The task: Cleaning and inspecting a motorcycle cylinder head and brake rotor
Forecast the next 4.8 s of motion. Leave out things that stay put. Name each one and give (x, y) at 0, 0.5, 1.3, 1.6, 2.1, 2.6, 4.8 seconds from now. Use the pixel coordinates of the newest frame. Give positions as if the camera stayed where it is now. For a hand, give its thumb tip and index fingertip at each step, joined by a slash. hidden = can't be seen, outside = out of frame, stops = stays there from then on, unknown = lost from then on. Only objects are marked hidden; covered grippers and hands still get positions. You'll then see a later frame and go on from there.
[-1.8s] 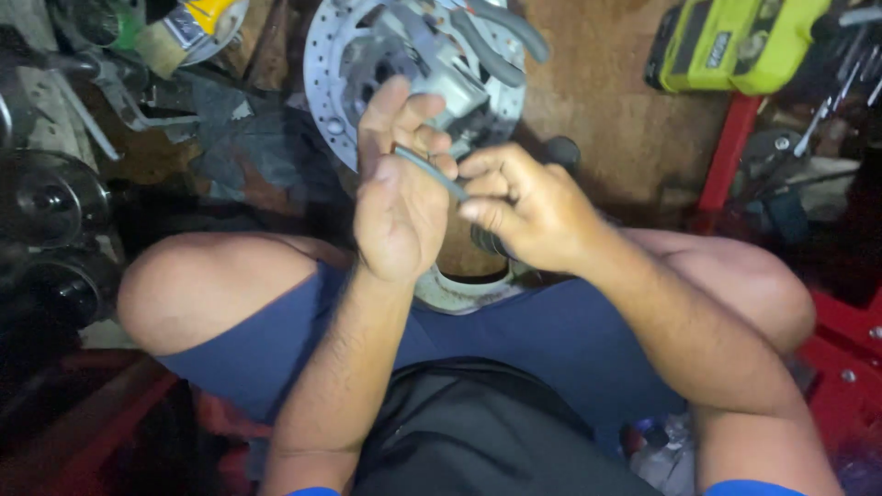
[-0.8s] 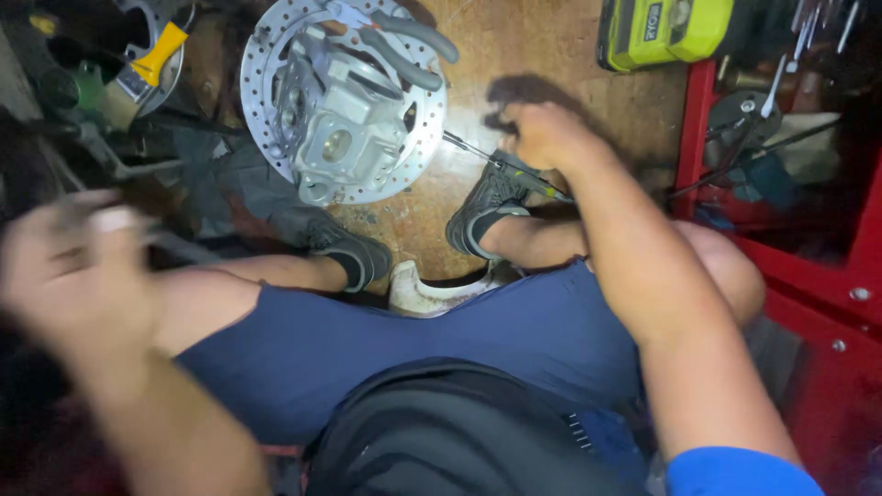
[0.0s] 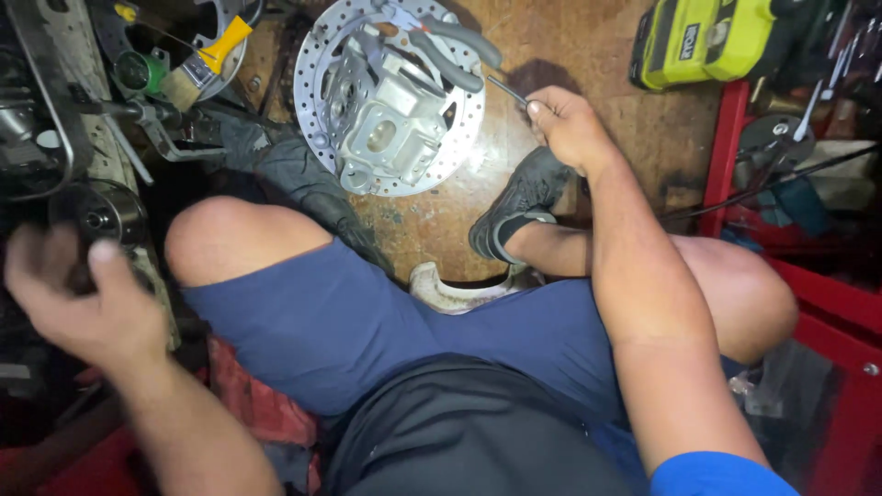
short grey rubber hose: (507, 91) hidden hidden (496, 162) (413, 194) (379, 224) (476, 149)
left hand: (102, 246)/(29, 233) (88, 289)/(44, 277) (317, 255)/(321, 248) (326, 273)/(316, 278) (198, 263)/(144, 264) (346, 221)/(315, 213) unknown
right hand: (531, 107)/(524, 114) (528, 103)/(529, 90) (536, 169)/(537, 161) (510, 178)/(504, 169) (437, 198)/(429, 188) (418, 224)/(410, 221) (484, 151)/(478, 139)

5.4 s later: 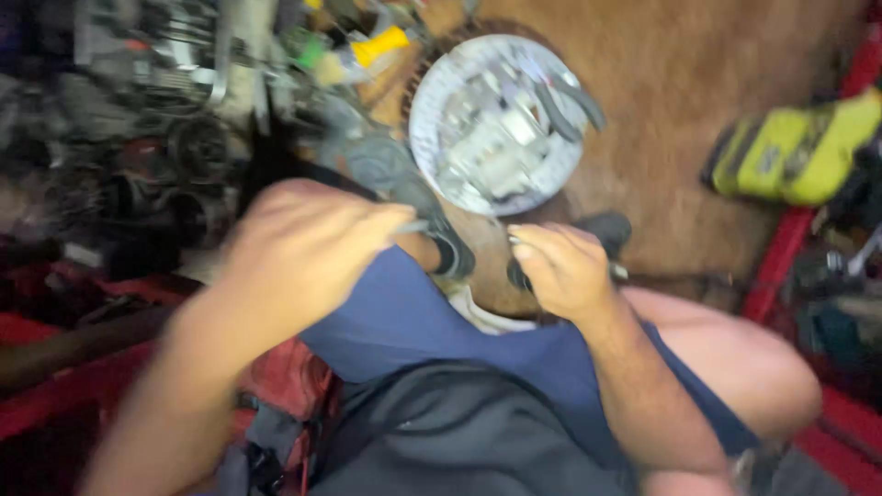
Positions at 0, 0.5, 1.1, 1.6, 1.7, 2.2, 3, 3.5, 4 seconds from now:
short grey rubber hose: (502, 230) (513, 258) (509, 262) (504, 259) (502, 260) (510, 255) (499, 268) (507, 239) (518, 233)
grey and yellow rotary tool handpiece: (606, 269) (640, 266) (627, 271) (621, 282) (621, 283) (622, 286) (613, 295) (617, 273) (595, 245)
left hand: (393, 227)/(412, 206) (495, 261)/(515, 248) (505, 256)/(474, 262) (494, 263)/(466, 263) (493, 263)/(464, 258) (505, 257)/(475, 261) (491, 269)/(471, 264) (499, 241)/(481, 229) (512, 236)/(512, 227)
right hand: (519, 242)/(513, 232) (546, 268)/(529, 251) (528, 267)/(516, 255) (516, 264)/(506, 252) (516, 264)/(505, 254) (520, 259)/(508, 251) (510, 270)/(501, 267) (521, 249)/(514, 230) (528, 235)/(516, 221)

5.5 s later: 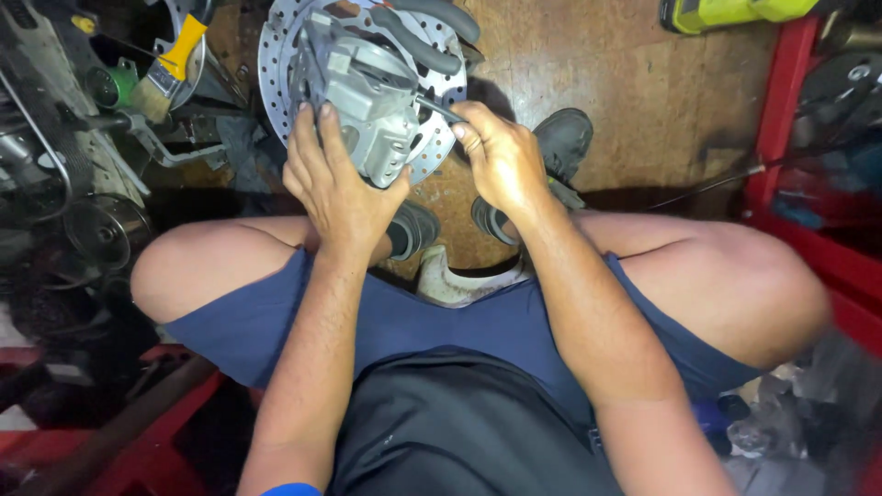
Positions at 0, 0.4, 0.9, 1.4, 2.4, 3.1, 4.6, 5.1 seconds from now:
short grey rubber hose: (440, 109) (427, 115) (369, 122) (326, 127) hidden (433, 138) stops
grey and yellow rotary tool handpiece: (561, 192) (559, 183) (526, 160) (502, 164) (503, 162) (521, 164) (552, 178) (548, 173)
aluminium cylinder head: (356, 96) (329, 93) (274, 80) (270, 88) (304, 109) (354, 99) (361, 109) (361, 109)
left hand: (405, 164)/(325, 109) (375, 175)/(266, 93) (308, 170)/(193, 54) (305, 171)/(191, 51) (360, 185)/(230, 89) (401, 175)/(293, 96) (531, 164)/(547, 172) (533, 162)/(549, 166)
right hand: (457, 123)/(446, 108) (441, 133)/(439, 120) (391, 141)/(389, 126) (358, 153)/(346, 119) (365, 155)/(376, 155) (490, 155)/(477, 137) outside outside

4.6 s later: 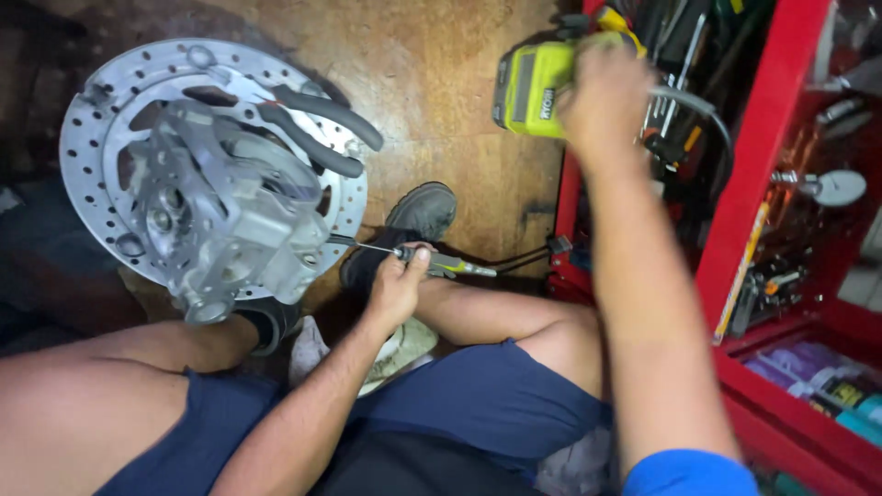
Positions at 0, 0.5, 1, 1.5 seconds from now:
right hand: (578, 97)/(588, 82) (582, 49)/(622, 26) (574, 53)/(618, 28) (500, 99)/(519, 53)

